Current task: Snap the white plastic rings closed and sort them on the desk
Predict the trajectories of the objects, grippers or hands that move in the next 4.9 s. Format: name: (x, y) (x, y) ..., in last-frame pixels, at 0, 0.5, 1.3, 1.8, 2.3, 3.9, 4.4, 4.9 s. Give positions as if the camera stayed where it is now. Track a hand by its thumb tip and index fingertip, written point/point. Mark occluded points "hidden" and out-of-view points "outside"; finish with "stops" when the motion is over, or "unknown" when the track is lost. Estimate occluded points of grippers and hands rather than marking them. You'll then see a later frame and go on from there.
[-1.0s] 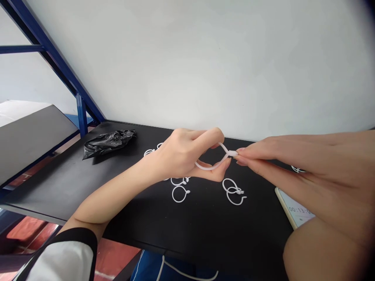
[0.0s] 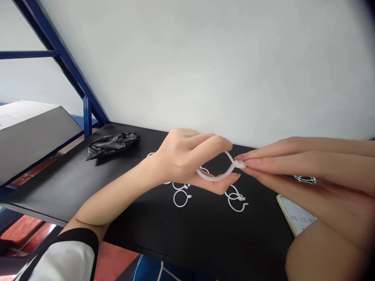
white plastic snap ring: (215, 165) (216, 162) (215, 159) (203, 174) (207, 176) stops
white plastic snap ring: (231, 191) (231, 191) (231, 191) (231, 191) (231, 191) (248, 163) hidden hidden
left hand: (236, 173)/(224, 157) (232, 162)/(223, 156) (226, 159)/(220, 152) (206, 167)/(196, 166) (194, 176)/(196, 173) (236, 178)/(234, 173) (236, 157)/(243, 157) unknown

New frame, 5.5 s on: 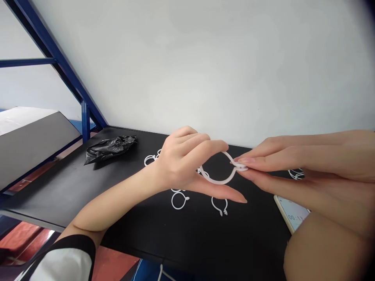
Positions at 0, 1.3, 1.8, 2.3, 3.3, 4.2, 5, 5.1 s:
white plastic snap ring: (218, 166) (200, 175) (199, 174) (199, 173) hidden hidden hidden hidden
white plastic snap ring: (219, 203) (219, 203) (219, 203) (219, 203) (219, 203) (218, 205) (210, 161) (212, 161)
left hand: (244, 204)/(221, 155) (217, 173)/(209, 169) (218, 175)/(208, 169) (213, 174)/(208, 167) (186, 171)/(181, 166) (201, 199)/(208, 206) (217, 172)/(205, 182) (218, 172)/(205, 183)
right hand: (247, 172)/(241, 174) (234, 178)/(227, 178) (233, 179)/(226, 177) (228, 173)/(223, 170) unknown

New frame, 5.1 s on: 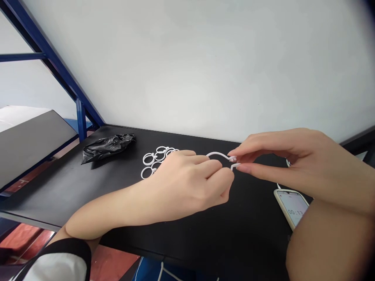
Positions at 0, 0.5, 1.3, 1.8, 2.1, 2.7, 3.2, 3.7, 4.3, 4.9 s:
white plastic snap ring: (219, 163) (227, 169) (199, 172) (201, 174) (201, 174) (201, 175) (200, 176) (191, 126) (164, 154) hidden
left hand: (222, 172)/(207, 186) (253, 200)/(223, 155) (240, 186)/(215, 162) (234, 179)/(218, 169) (232, 178)/(215, 167) (232, 178)/(214, 170) (232, 179)/(213, 170) (200, 125)/(193, 129) (175, 147)/(172, 148) (169, 147)/(167, 145)
right hand: (238, 169)/(233, 162) (252, 168)/(249, 170) (241, 181)/(234, 177) (248, 186)/(236, 180) (249, 186)/(238, 182) (258, 188)/(238, 184) (259, 190)/(237, 183) (214, 136)/(210, 142) (204, 150)/(200, 157) (175, 190)/(179, 168)

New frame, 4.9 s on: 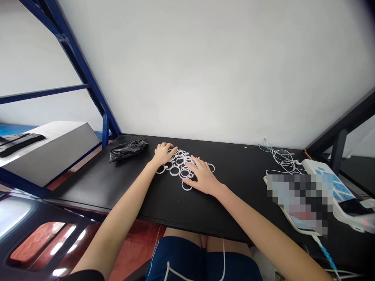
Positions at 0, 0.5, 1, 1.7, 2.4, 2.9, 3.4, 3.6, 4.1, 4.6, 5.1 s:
bunch of white plastic rings: hidden hidden hidden (177, 171) (172, 166) (191, 168) (190, 167) (196, 167) (199, 167) (196, 182) (196, 188)
left hand: (177, 148)/(175, 148) (184, 147)/(184, 147) (172, 178)/(170, 174) (178, 174)/(177, 179) (174, 172)/(172, 174) (191, 174)/(187, 179) (195, 175)/(192, 177) (200, 178)/(200, 179) (206, 174)/(208, 178) (196, 187)/(193, 195) (194, 191)/(187, 208)
right hand: (184, 179)/(186, 164) (202, 171)/(201, 164) (210, 161)/(205, 159) (211, 160)/(206, 159) (209, 160)/(205, 160) (209, 160)/(205, 160) (207, 159)/(204, 157) (200, 169)/(193, 158) (199, 165)/(192, 162) (201, 195)/(200, 183) (198, 207)/(200, 200)

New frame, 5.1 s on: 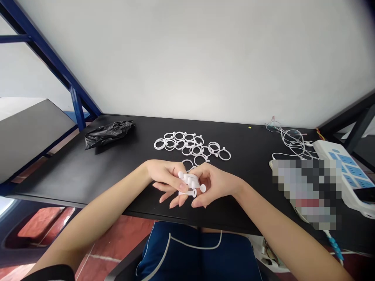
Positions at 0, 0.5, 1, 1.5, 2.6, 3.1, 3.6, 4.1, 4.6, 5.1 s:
bunch of white plastic rings: (192, 183) (193, 190) (198, 163) (203, 173) (187, 157) (134, 157) stops
left hand: (188, 190)/(180, 209) (184, 193)/(179, 217) (190, 157)/(198, 170) (193, 169)/(197, 182) (181, 152)/(176, 163) (138, 157)/(137, 161) (139, 149)/(137, 151) (163, 148)/(160, 149) (185, 163)/(181, 167) (189, 167)/(185, 171)
right hand: (193, 210)/(197, 198) (200, 219)/(198, 203) (198, 154)/(205, 173) (201, 159)/(209, 182) (209, 140)/(203, 148) (204, 153)/(202, 154) (203, 155)/(199, 157) (201, 166)/(201, 168) (204, 160)/(206, 164) (209, 157)/(205, 161)

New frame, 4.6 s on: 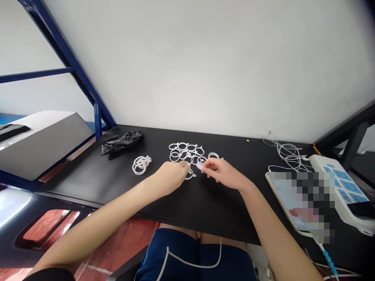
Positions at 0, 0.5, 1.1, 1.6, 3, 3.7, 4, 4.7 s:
bunch of white plastic rings: (199, 166) (195, 167) (200, 157) (196, 166) (192, 161) (197, 173) (196, 174) (192, 193)
left hand: (185, 171)/(182, 175) (189, 175)/(185, 178) (198, 166)/(201, 163) (192, 161)/(196, 168) (196, 171)/(197, 170) (203, 187)/(205, 189) (202, 187)/(205, 189) (187, 200)/(188, 209)
right hand: (202, 169)/(204, 172) (208, 166)/(204, 170) (201, 161)/(202, 160) (200, 170)/(201, 169) (197, 166)/(198, 153) (186, 175)/(185, 170) (186, 176)/(186, 173) (197, 214)/(198, 198)

